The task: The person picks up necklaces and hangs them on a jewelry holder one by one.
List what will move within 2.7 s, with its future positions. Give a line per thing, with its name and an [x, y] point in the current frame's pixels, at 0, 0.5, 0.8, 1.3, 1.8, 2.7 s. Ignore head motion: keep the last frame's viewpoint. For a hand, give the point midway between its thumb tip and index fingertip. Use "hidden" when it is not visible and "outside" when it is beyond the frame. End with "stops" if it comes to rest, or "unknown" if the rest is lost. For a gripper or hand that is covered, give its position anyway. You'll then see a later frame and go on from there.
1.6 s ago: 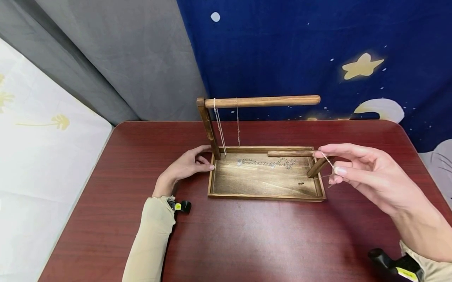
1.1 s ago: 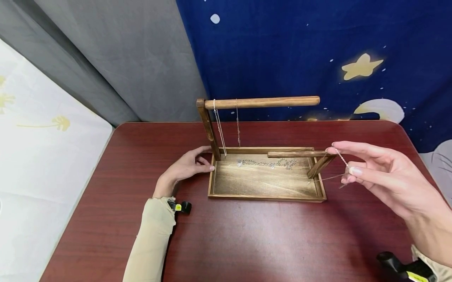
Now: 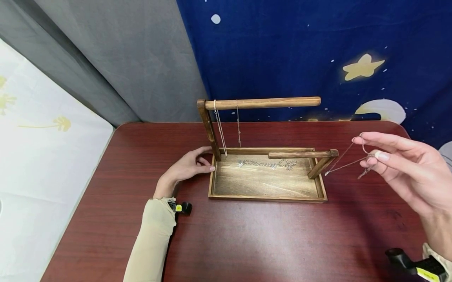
thin necklace with round pendant: [352, 157] [351, 154] [351, 148] [349, 139] [344, 133] [327, 121]
right hand: [368, 145] [369, 138] [367, 133] [363, 124] [356, 116] [341, 102]

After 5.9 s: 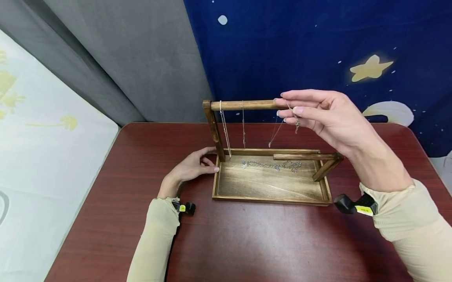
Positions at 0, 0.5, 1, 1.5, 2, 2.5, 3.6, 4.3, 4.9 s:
thin necklace with round pendant: [283, 122] [276, 126] [265, 129] stops
right hand: [285, 102] [273, 107] [265, 110] [262, 116] [265, 123] [274, 125] [292, 130] [303, 137] [308, 144]

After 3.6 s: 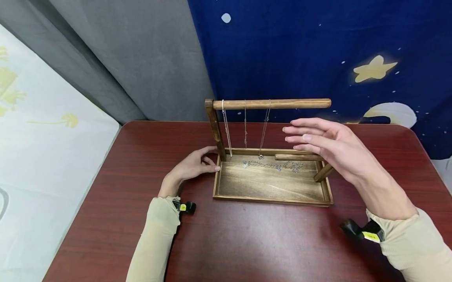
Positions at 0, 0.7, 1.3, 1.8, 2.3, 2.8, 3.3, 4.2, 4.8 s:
right hand: [295, 130] [306, 137] [311, 145] [314, 156] [312, 163] [305, 170] [299, 173] [291, 172] [285, 172]

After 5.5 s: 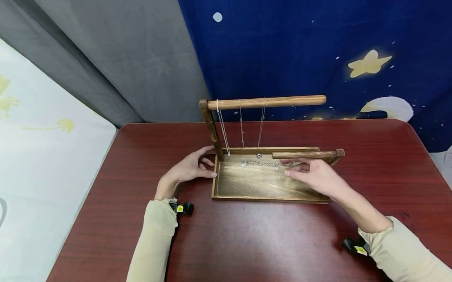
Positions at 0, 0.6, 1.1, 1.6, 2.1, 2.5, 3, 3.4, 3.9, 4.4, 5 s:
thick silver link chain necklace: [273, 164] [273, 164] [273, 164] [273, 164] [270, 166] [270, 167] [269, 168] [270, 170] [270, 170] [270, 171] [275, 174]
right hand: [280, 168] [277, 167] [280, 173] [278, 171] [271, 169] [270, 171] [272, 174] [273, 175] [271, 175] [274, 172] [277, 173]

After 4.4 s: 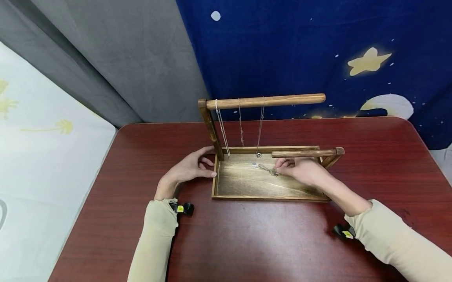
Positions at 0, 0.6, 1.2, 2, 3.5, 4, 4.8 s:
thick silver link chain necklace: [270, 171] [275, 173] [274, 178] [275, 179] [281, 178] [285, 173] [308, 160]
right hand: [273, 171] [277, 172] [275, 178] [273, 180] [283, 171] [290, 167] [319, 152]

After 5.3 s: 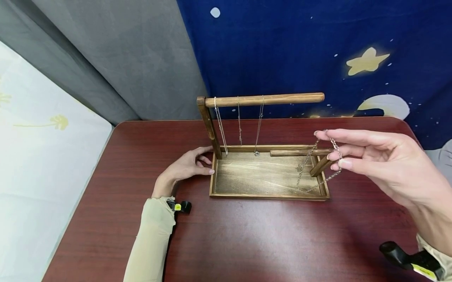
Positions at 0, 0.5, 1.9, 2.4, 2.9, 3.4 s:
thick silver link chain necklace: [319, 163] [334, 160] [365, 144] [357, 136] [348, 120] [340, 116]
right hand: [333, 149] [353, 144] [388, 116] [378, 105] [368, 90] [350, 88]

